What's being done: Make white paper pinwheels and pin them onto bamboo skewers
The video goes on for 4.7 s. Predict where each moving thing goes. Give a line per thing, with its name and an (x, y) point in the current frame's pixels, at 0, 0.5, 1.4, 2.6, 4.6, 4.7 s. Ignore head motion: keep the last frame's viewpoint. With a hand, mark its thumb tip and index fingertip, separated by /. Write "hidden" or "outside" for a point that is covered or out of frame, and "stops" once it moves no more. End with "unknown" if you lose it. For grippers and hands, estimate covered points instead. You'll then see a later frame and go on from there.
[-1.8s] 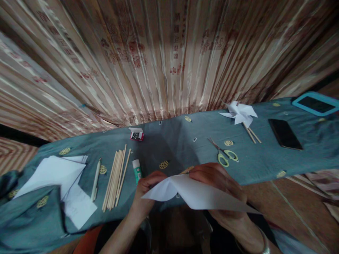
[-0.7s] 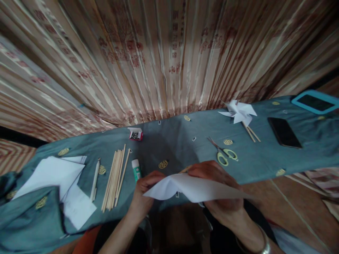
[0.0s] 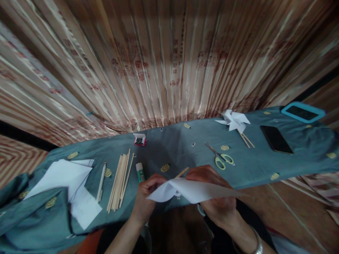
white paper pinwheel on bamboo skewer: (180, 188) (182, 191) (183, 191) (181, 172) (173, 198) (175, 194)
left hand: (171, 185)/(168, 188) (173, 184)/(169, 187) (173, 186)/(168, 188) (174, 185)/(171, 181) (181, 227)/(180, 226) (181, 228)/(182, 227)
right hand: (194, 180)/(186, 181) (197, 184)/(189, 184) (194, 189)/(190, 183) (187, 169)/(185, 167) unknown

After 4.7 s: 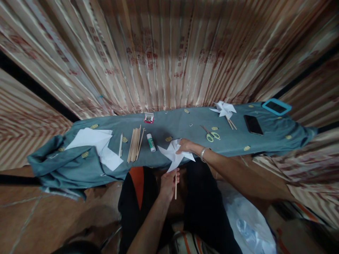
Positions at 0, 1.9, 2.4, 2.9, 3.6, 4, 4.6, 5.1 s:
white paper pinwheel on bamboo skewer: (175, 153) (177, 155) (177, 154) (177, 154) (176, 155) (176, 154) (176, 142) (173, 115)
left hand: (180, 168)/(180, 170) (183, 168)/(183, 170) (184, 168)/(183, 170) (184, 167)/(184, 170) (181, 167)/(181, 170) (182, 168)/(182, 171) (181, 162)/(179, 163) (178, 134)/(175, 135)

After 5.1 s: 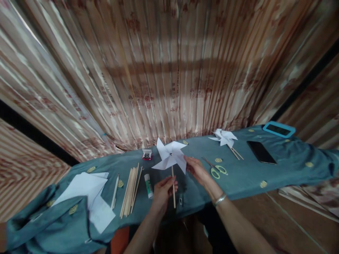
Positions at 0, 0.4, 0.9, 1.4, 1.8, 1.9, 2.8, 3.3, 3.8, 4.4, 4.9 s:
white paper pinwheel on bamboo skewer: (171, 155) (171, 149) (164, 147) (166, 145) (168, 146) (170, 147) (173, 149) (173, 149) (173, 148) (176, 150) (177, 150)
left hand: (178, 178)/(175, 177) (177, 168)/(176, 168) (172, 165)/(170, 165) (173, 168)/(171, 168) (175, 170)/(172, 169) (176, 171)/(174, 171) (178, 173)/(175, 172) (178, 174)/(175, 173) (179, 173)/(177, 172) (181, 175)/(178, 174) (182, 176)/(179, 175)
right hand: (183, 157)/(182, 163) (185, 155)/(183, 158) (170, 178)/(173, 183) (169, 179)/(172, 183) (182, 158)/(184, 160) (185, 154)/(187, 154) (180, 162)/(183, 164) (176, 164)/(180, 167) (174, 165)/(177, 170) (193, 149)/(195, 147) (192, 148)/(190, 150)

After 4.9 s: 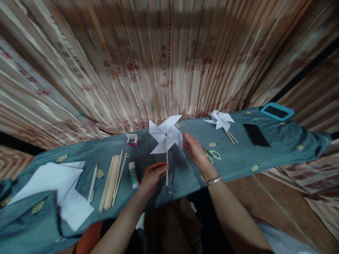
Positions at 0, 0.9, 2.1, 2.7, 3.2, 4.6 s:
right hand: (183, 133)/(181, 136) (173, 147)/(176, 152) (188, 136)/(189, 138) (177, 144)/(180, 144) (172, 151)/(173, 150) (177, 147)/(179, 149)

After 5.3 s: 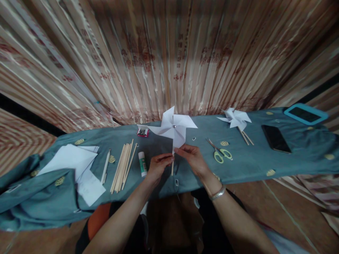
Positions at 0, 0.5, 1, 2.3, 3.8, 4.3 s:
right hand: (173, 150)/(176, 155) (198, 134)/(199, 135) (199, 133)/(199, 134) (187, 140)/(190, 142) (196, 132)/(196, 132) (192, 136)/(193, 138)

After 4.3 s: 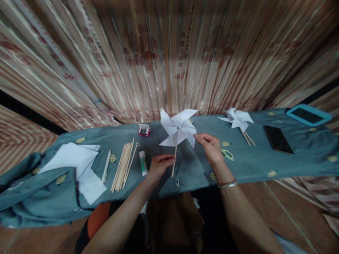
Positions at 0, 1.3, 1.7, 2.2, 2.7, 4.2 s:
white paper pinwheel on bamboo skewer: (179, 128) (176, 128) (177, 128) (178, 126) (203, 111) (231, 118)
left hand: (178, 159)/(175, 156) (178, 158)/(175, 156) (178, 158)/(176, 156) (179, 157)/(177, 155) (183, 160)/(181, 157) (178, 166)/(178, 164)
right hand: (194, 136)/(195, 138) (179, 145)/(183, 151) (174, 146)/(177, 152) (173, 152)/(175, 154) (197, 134)/(198, 138) (231, 129)/(238, 129)

